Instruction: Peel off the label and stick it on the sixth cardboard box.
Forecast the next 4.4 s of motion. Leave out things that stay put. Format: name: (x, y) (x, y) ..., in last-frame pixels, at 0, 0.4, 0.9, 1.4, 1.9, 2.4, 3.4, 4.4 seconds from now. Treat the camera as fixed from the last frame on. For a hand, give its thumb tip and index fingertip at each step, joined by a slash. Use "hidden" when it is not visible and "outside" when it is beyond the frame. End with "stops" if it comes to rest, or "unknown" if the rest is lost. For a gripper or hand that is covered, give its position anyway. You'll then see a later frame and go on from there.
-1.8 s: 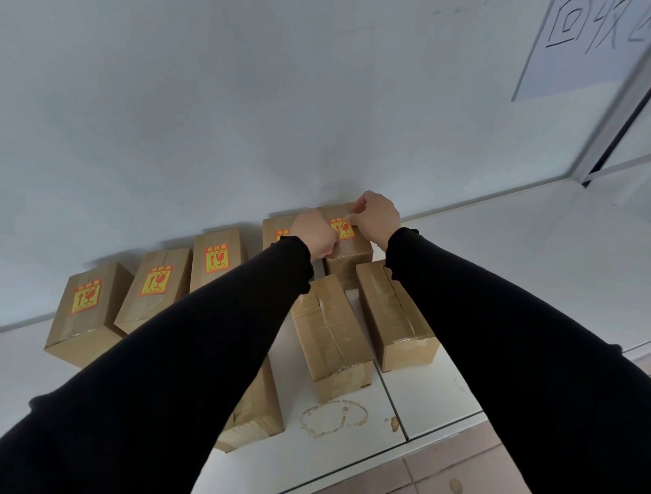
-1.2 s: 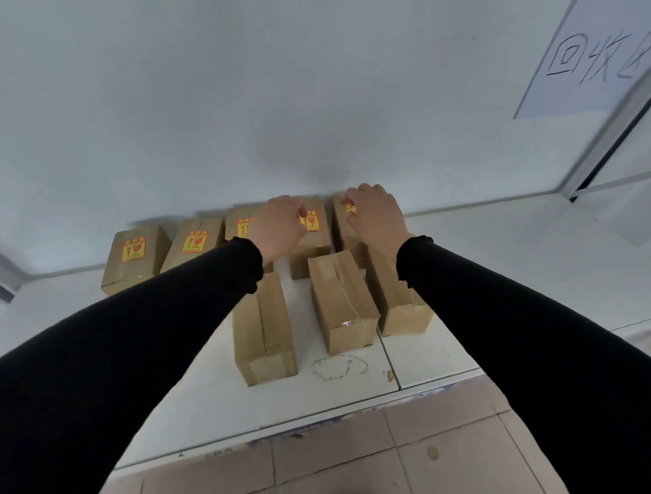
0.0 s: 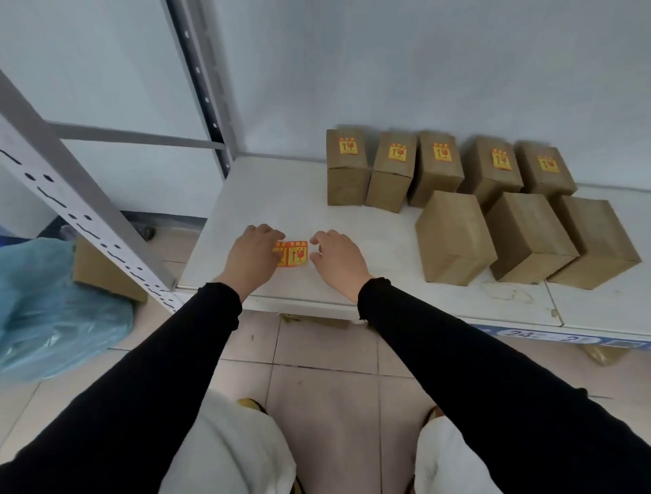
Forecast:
yellow and red fragile label: (297, 254) (297, 254) (299, 257) (302, 256) (318, 247) (413, 212) (472, 217) (466, 220)
left hand: (276, 251)/(280, 235) (281, 253)/(281, 240) (282, 240)/(288, 236) (285, 244)/(289, 237) (286, 241)/(290, 236) (397, 223)/(393, 231) (465, 220)/(461, 232) (464, 224)/(456, 214)
right hand: (316, 250)/(313, 239) (309, 255)/(308, 238) (310, 245)/(310, 241) (309, 241)/(306, 241) (330, 232)/(325, 237) (429, 195)/(424, 200) (478, 205)/(476, 209) (471, 212)/(476, 204)

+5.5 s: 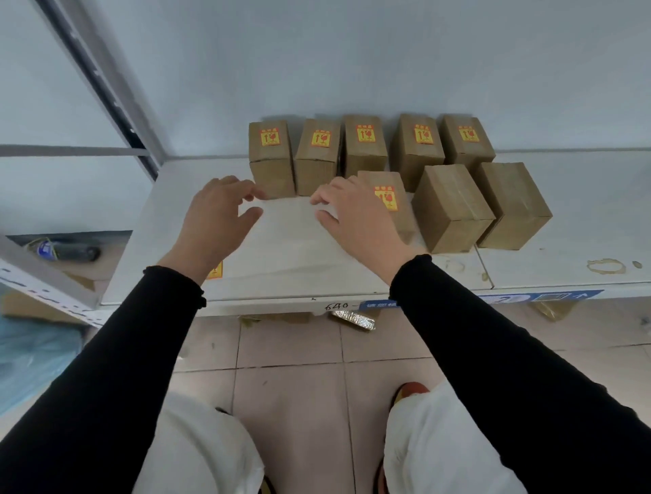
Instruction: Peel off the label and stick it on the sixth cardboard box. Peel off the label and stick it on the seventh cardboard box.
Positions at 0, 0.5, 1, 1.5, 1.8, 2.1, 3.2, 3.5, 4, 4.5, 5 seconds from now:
yellow and red fragile label: (216, 271) (216, 271) (216, 271) (214, 265) (214, 267) (225, 260) (486, 168) (489, 169) (464, 186) stops
left hand: (257, 207)/(262, 197) (192, 262)/(194, 242) (195, 266)/(194, 254) (197, 253)/(197, 246) (198, 256)/(199, 248) (192, 256)/(200, 250) (472, 177)/(469, 188) (478, 175)/(473, 187) (458, 188)/(452, 200) (459, 187)/(458, 198) (460, 188)/(458, 201)
right hand: (321, 206)/(314, 200) (229, 253)/(226, 243) (222, 263)/(222, 247) (223, 255)/(224, 247) (223, 252)/(222, 255) (239, 245)/(238, 250) (504, 152)/(501, 153) (506, 153)/(505, 155) (469, 169)/(470, 173) (465, 174)/(467, 175) (463, 175)/(464, 176)

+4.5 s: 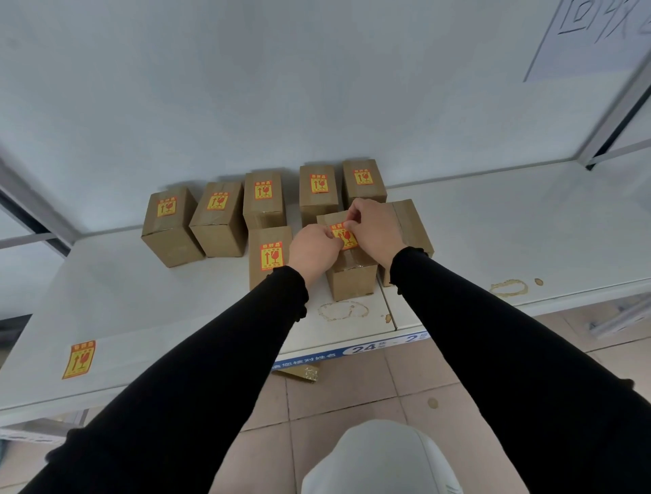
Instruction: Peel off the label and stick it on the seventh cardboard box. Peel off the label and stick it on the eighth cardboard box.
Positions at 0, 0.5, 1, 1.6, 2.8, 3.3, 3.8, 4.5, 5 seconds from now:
yellow and red fragile label: (79, 359) (79, 359) (79, 359) (79, 359) (79, 359) (79, 359) (69, 354) (66, 343) (128, 262)
left hand: (340, 236)/(340, 246) (341, 236)/(338, 250) (340, 238)/(332, 240) (335, 239)/(333, 227) (36, 373)/(43, 348) (72, 354)/(69, 347) (59, 345)/(61, 339) (59, 336)/(55, 334) (122, 285)/(121, 288)
right hand: (348, 221)/(349, 222) (347, 222)/(348, 222) (348, 221)/(349, 218) (353, 238)/(353, 226) (79, 353)/(81, 336) (87, 361)/(94, 343) (77, 341)/(82, 335) (84, 325)/(82, 333) (144, 246)/(140, 250)

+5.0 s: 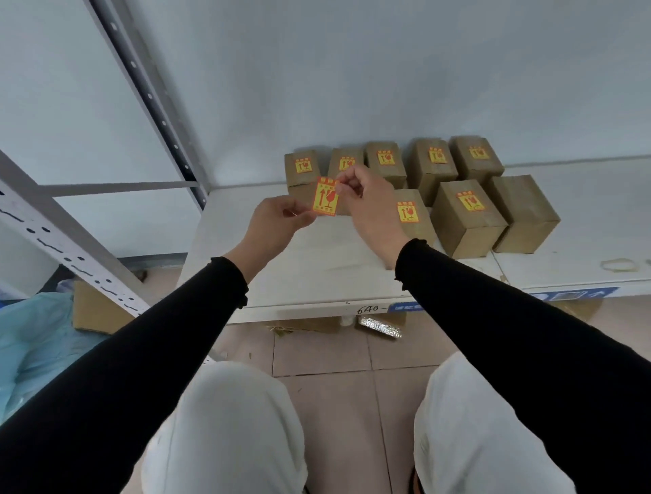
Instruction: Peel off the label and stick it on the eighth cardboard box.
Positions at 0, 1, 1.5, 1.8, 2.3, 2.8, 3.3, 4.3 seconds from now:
yellow and red fragile label: (327, 197) (542, 179) (526, 189) (526, 188) (528, 191) (526, 194) stops
left hand: (314, 216)/(312, 219) (530, 185)/(529, 194) (519, 196)/(516, 205) (517, 193)/(510, 204) (519, 200)/(513, 202) (522, 199)/(518, 201) (520, 199)/(516, 202) (522, 200)/(518, 182)
right hand: (340, 184)/(337, 188) (554, 169)/(552, 171) (531, 176)/(530, 180) (534, 177)/(533, 181) (535, 177)/(534, 182) (528, 182)/(529, 186) (532, 180)/(528, 184) (532, 185)/(530, 178)

